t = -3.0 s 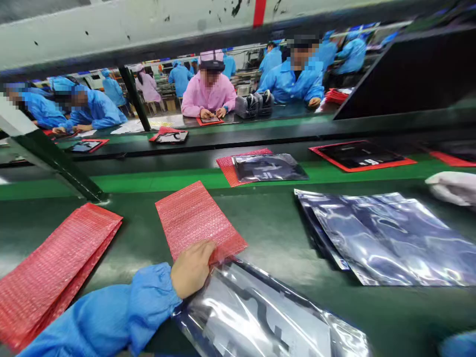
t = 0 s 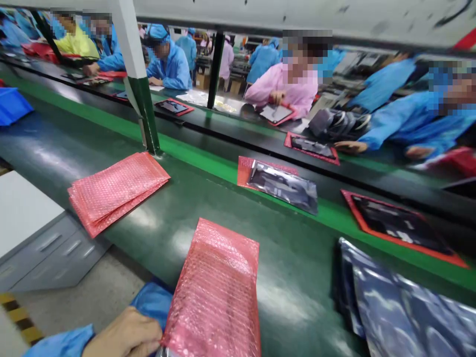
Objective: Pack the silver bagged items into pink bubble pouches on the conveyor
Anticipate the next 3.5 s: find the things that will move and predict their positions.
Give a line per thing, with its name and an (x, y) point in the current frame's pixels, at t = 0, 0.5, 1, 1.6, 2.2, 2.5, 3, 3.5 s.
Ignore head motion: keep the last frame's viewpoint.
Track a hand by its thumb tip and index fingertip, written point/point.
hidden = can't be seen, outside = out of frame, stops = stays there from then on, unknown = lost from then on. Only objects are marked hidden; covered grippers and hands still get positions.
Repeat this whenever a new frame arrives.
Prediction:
pink bubble pouch: (216, 293) (238, 224) (154, 155) (118, 182) stops
pink bubble pouch: (248, 171) (248, 171) (248, 171) (248, 171) (248, 171) (245, 148) (268, 178) (306, 239)
silver bagged item: (283, 185) (283, 185) (283, 185) (283, 185) (270, 172) (267, 168) (273, 213) (276, 300)
left hand: (162, 334)/(154, 356) (197, 176)/(177, 185) (83, 112)/(82, 118) unknown

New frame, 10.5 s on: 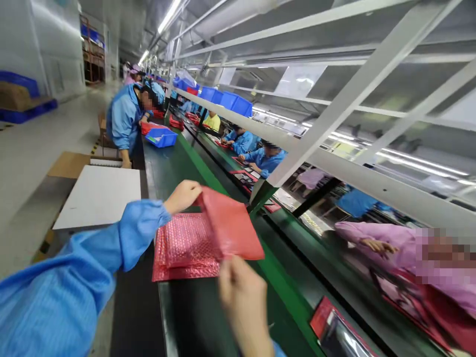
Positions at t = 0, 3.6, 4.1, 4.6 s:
pink bubble pouch: (231, 226) (190, 223) stops
pink bubble pouch: (321, 319) outside outside outside
silver bagged item: (344, 337) outside outside outside
left hand: (207, 189)/(206, 189) outside outside outside

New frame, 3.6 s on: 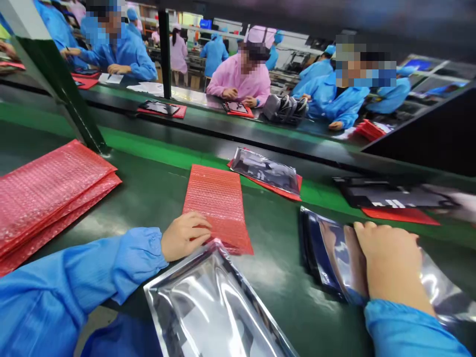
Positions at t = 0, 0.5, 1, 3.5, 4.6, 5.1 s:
pink bubble pouch: (217, 206) (212, 212) (219, 211) (211, 217) (225, 162) (196, 280)
silver bagged item: (216, 312) (228, 311) (243, 310) (252, 200) (232, 173) (204, 254)
left hand: (209, 235)/(214, 237) (202, 247)/(204, 246) (186, 239)/(193, 228) (150, 202)/(129, 212) (114, 157)/(92, 170) (130, 333)/(143, 303)

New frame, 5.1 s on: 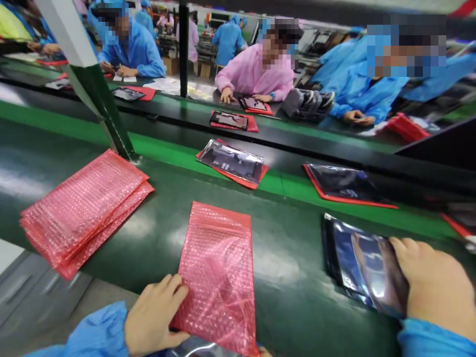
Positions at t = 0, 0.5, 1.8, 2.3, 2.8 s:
pink bubble pouch: (218, 276) (198, 266) (117, 175) (84, 194) (84, 194)
silver bagged item: (228, 285) (199, 355) hidden hidden hidden
left hand: (179, 324)/(185, 299) (155, 311)/(159, 301) outside (71, 208)/(56, 196) (240, 223)/(243, 222)

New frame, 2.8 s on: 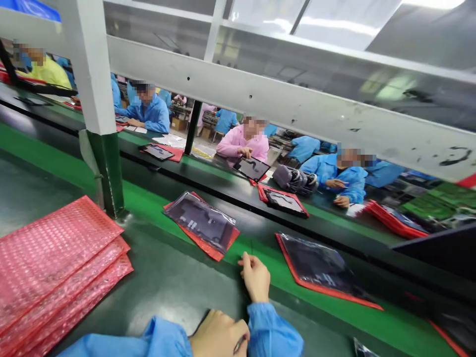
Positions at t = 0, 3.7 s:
pink bubble pouch: (206, 238) (216, 284)
silver bagged item: (202, 220) outside
left hand: (242, 348)/(245, 344) outside
right hand: (243, 249)/(239, 262) outside

